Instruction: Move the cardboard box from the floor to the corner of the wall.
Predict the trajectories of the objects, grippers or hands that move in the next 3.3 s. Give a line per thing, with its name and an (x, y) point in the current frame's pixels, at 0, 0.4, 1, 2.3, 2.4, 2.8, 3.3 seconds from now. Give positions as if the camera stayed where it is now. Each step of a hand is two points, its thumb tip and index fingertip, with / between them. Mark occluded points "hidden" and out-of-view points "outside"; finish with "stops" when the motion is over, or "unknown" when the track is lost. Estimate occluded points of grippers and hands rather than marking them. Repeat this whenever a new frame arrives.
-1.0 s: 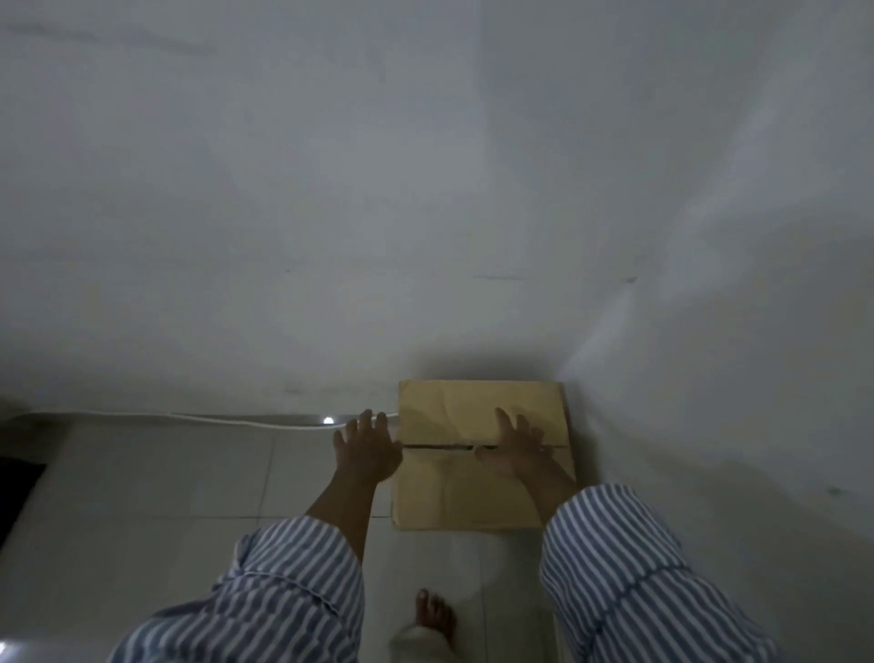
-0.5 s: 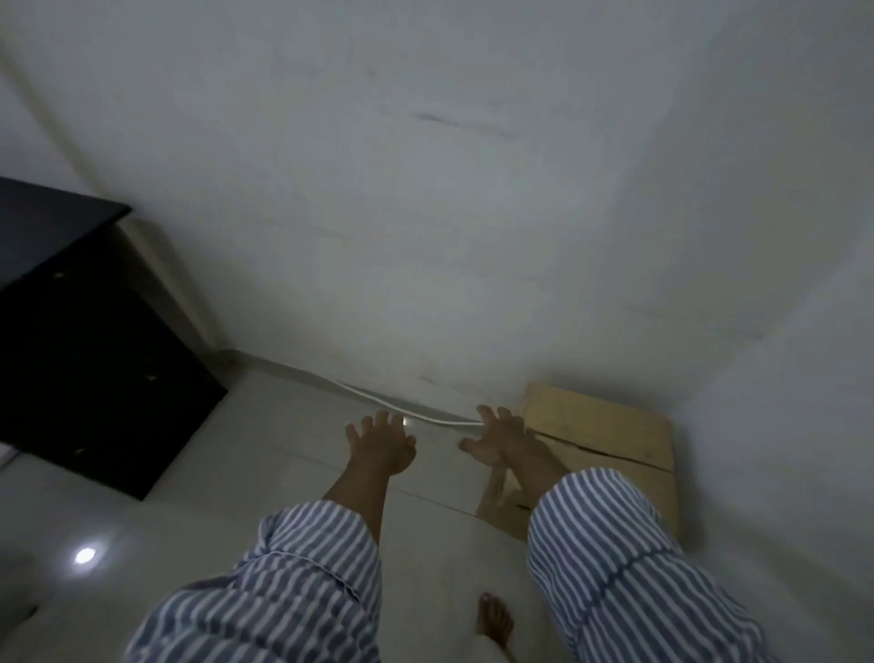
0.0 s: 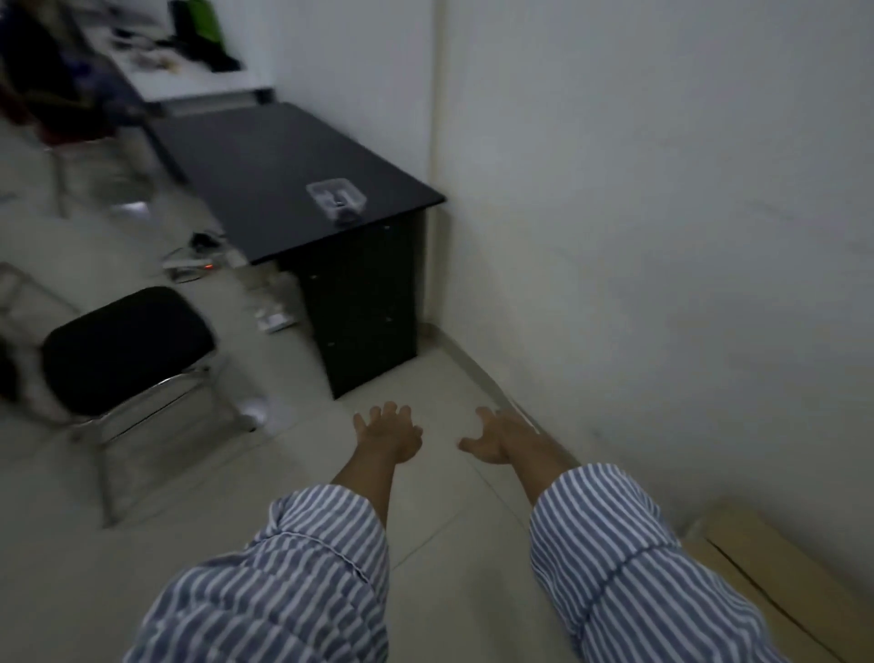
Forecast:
left hand: (417, 426)/(404, 405) (199, 523)/(189, 510) outside outside outside outside outside
right hand: (455, 440)/(479, 404) (248, 511)/(274, 459) outside outside outside outside/(63, 660) (33, 590)/(75, 538)

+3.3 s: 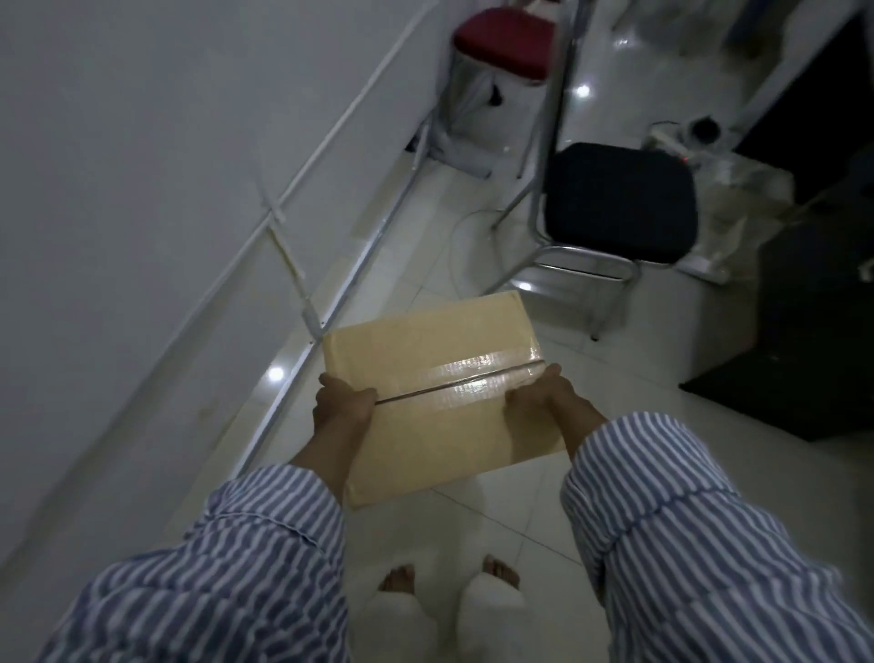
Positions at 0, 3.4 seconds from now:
taped brown cardboard box: (444, 394) outside
left hand: (372, 390)/(331, 378) outside

